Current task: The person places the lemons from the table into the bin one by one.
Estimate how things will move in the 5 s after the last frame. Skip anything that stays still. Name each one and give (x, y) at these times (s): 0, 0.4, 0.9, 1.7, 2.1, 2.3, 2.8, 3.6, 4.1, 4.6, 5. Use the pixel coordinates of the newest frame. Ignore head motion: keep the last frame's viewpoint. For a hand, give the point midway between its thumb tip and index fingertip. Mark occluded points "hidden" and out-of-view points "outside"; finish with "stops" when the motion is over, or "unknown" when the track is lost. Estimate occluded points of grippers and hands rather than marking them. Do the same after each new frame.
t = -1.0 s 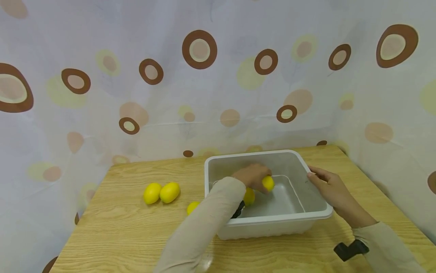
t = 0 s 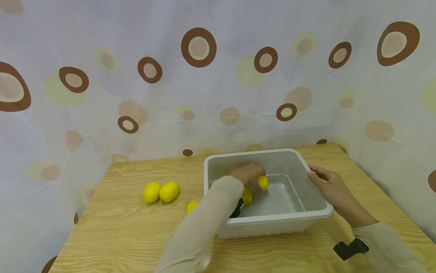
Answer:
yellow lemon: (193, 207) (193, 207) (193, 207) (193, 207) (193, 207) (193, 207) (193, 207) (193, 207) (198, 211) (200, 215) (201, 214)
left hand: (266, 182) (265, 182) (269, 182) (282, 163) (267, 157) (253, 154) (213, 161) (203, 192) (208, 203) (212, 210) (212, 211)

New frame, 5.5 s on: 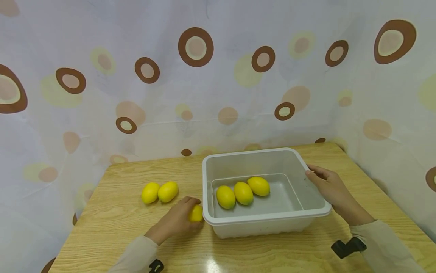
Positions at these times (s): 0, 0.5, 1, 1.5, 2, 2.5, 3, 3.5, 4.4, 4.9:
yellow lemon: (196, 213) (186, 207) (182, 196) (189, 183) (210, 170) (235, 158) (263, 154) (279, 167) (279, 179) (276, 177)
left hand: (207, 210) (198, 204) (193, 194) (202, 182) (223, 169) (244, 157) (271, 154) (287, 166) (285, 178) (283, 176)

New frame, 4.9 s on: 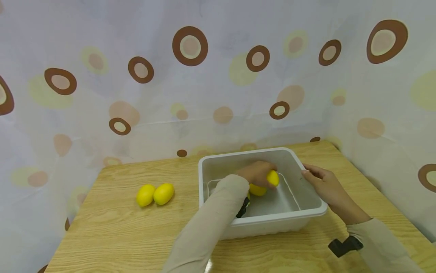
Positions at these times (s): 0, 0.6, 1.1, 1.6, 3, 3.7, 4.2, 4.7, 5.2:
yellow lemon: (272, 178) (274, 178) (276, 184) (273, 188) stops
left hand: (279, 178) (281, 177) (277, 174) (276, 176) (280, 160) (243, 145) (212, 150) (191, 170) (183, 182)

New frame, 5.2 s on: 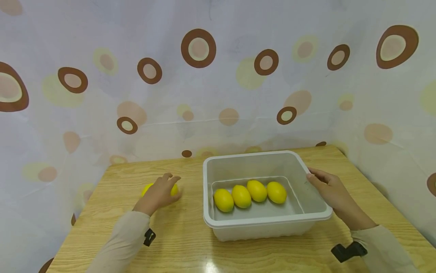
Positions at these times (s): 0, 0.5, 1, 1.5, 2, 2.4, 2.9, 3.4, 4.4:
yellow lemon: (172, 190) (178, 193) (181, 194) (180, 189) (181, 167) (204, 156) (231, 148) (263, 156) (280, 195)
left hand: (187, 183) (186, 190) (189, 191) (189, 186) (190, 164) (212, 152) (239, 146) (268, 155) (287, 192)

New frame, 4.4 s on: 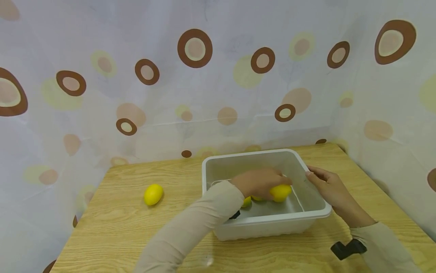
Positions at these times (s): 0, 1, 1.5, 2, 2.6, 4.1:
yellow lemon: (279, 192) (288, 204) (286, 200) (285, 198) (285, 211) (285, 211)
left hand: (286, 189) (291, 202) (291, 198) (288, 194) (285, 195) (251, 153)

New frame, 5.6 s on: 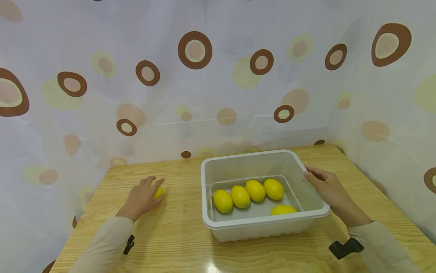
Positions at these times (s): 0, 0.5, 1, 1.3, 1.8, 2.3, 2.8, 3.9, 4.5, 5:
yellow lemon: (157, 193) (156, 195) (156, 195) (156, 195) (157, 188) (163, 183) (181, 172) (234, 166) (260, 172) (264, 190)
left hand: (171, 186) (168, 189) (168, 190) (167, 191) (169, 185) (177, 179) (196, 170) (245, 165) (270, 173) (271, 189)

